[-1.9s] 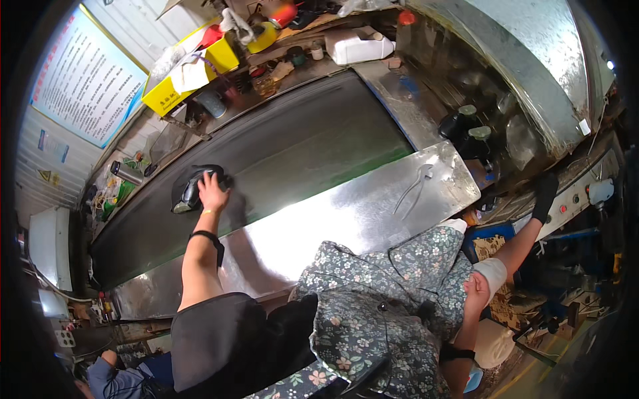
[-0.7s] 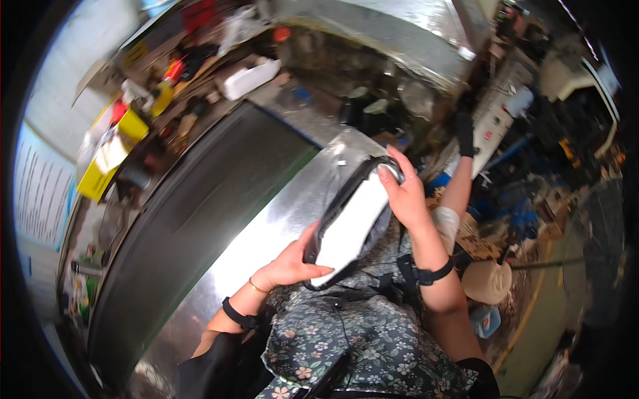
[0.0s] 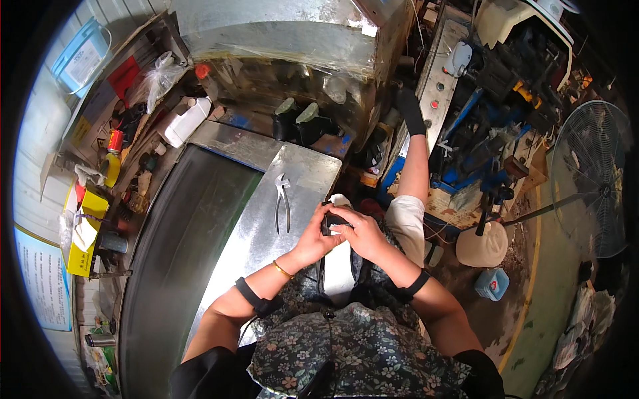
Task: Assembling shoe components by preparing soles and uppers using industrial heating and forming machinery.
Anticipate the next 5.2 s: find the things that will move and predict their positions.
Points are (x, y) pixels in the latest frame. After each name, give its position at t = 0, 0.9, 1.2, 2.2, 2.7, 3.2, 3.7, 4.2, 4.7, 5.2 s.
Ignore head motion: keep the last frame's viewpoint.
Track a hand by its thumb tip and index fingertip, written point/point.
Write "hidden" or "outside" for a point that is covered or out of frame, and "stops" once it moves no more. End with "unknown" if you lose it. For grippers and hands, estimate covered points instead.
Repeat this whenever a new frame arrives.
black shoe on a last with white insole: (338, 257) (338, 263) (342, 265) (328, 248) (337, 264) (335, 266) (334, 263) (335, 259) (341, 254) (315, 250)
left hand: (344, 238)/(334, 206) (335, 231)/(330, 212) (339, 235)/(334, 214) (303, 237)/(315, 234) (343, 218)/(346, 211) (342, 215)/(350, 210) (334, 222)/(345, 210) (323, 242)/(321, 226) (314, 279)/(312, 266) (240, 247)/(277, 259)
right hand: (342, 231)/(335, 212) (342, 239)/(348, 244) (351, 262)/(356, 248) (328, 254)/(346, 231) (361, 210)/(344, 204) (352, 215)/(340, 208) (350, 221)/(341, 206) (332, 224)/(337, 208) (337, 220)/(340, 207) (301, 263)/(301, 227)

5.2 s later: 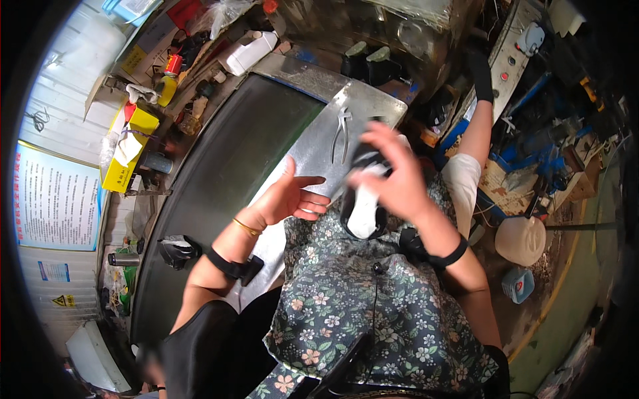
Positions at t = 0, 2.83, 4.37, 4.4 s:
black shoe on a last with white insole: (364, 195) (317, 43) stops
black shoe on a pale green last: (354, 61) (341, 35) (336, 43) (336, 43)
left hand: (294, 164)/(329, 185) (341, 48)/(328, 39) (423, 31)/(452, 42) (427, 21)/(464, 32)
right hand: (356, 187)/(363, 150) (431, 181)/(430, 175) (423, 169)/(422, 166) (423, 168)/(423, 166)

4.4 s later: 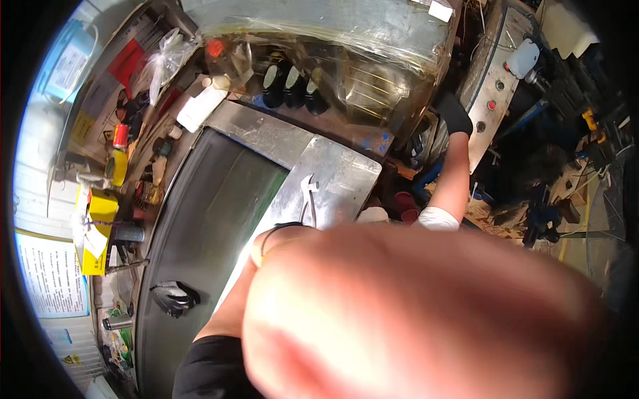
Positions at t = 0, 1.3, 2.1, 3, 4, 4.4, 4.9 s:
black shoe on a last with white insole: (175, 297) (161, 309) (254, 294) (372, 295) (370, 298) (357, 293) (355, 299)
left hand: (406, 385)/(480, 350) (205, 282)/(190, 285) (282, 314)/(262, 265) (378, 245)/(373, 217) (377, 251)/(373, 221) (346, 239)/(338, 240) (339, 271)/(340, 251)
right hand: (402, 239)/(401, 236) (429, 234)/(427, 228) (337, 233)/(342, 190) (392, 277)/(390, 273) (387, 288)/(394, 275) (364, 264)/(383, 243) (369, 274)/(385, 248)

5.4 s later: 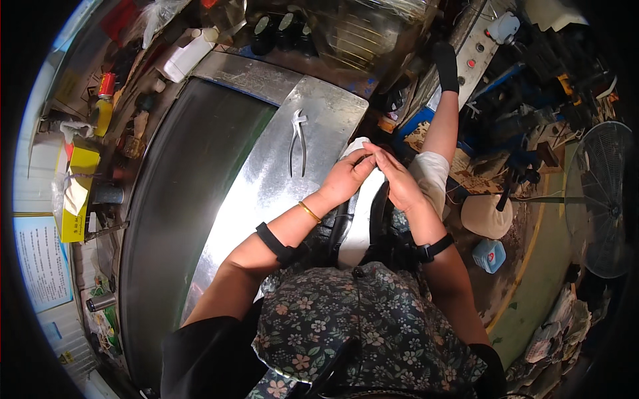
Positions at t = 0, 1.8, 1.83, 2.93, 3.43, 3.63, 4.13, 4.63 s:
black shoe on a last with white insole: (361, 211) (335, 39) (337, 39) (330, 46) stops
left hand: (371, 160)/(370, 153) (332, 53)/(328, 37) (332, 51)/(328, 36) (364, 201)/(368, 186) (348, 205)/(350, 192) (357, 204)/(362, 190) stops
right hand: (384, 155)/(369, 147) (410, 188)/(409, 183) (410, 188)/(408, 183) (400, 199)/(399, 194) (348, 239)/(349, 236) (350, 232)/(352, 227) (350, 224)/(353, 224) (352, 220)/(356, 219)

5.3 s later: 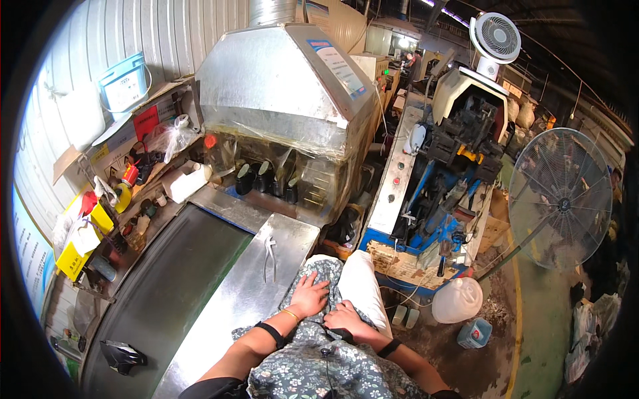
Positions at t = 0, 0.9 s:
left hand: (324, 301)/(327, 291) (292, 277)/(307, 282)

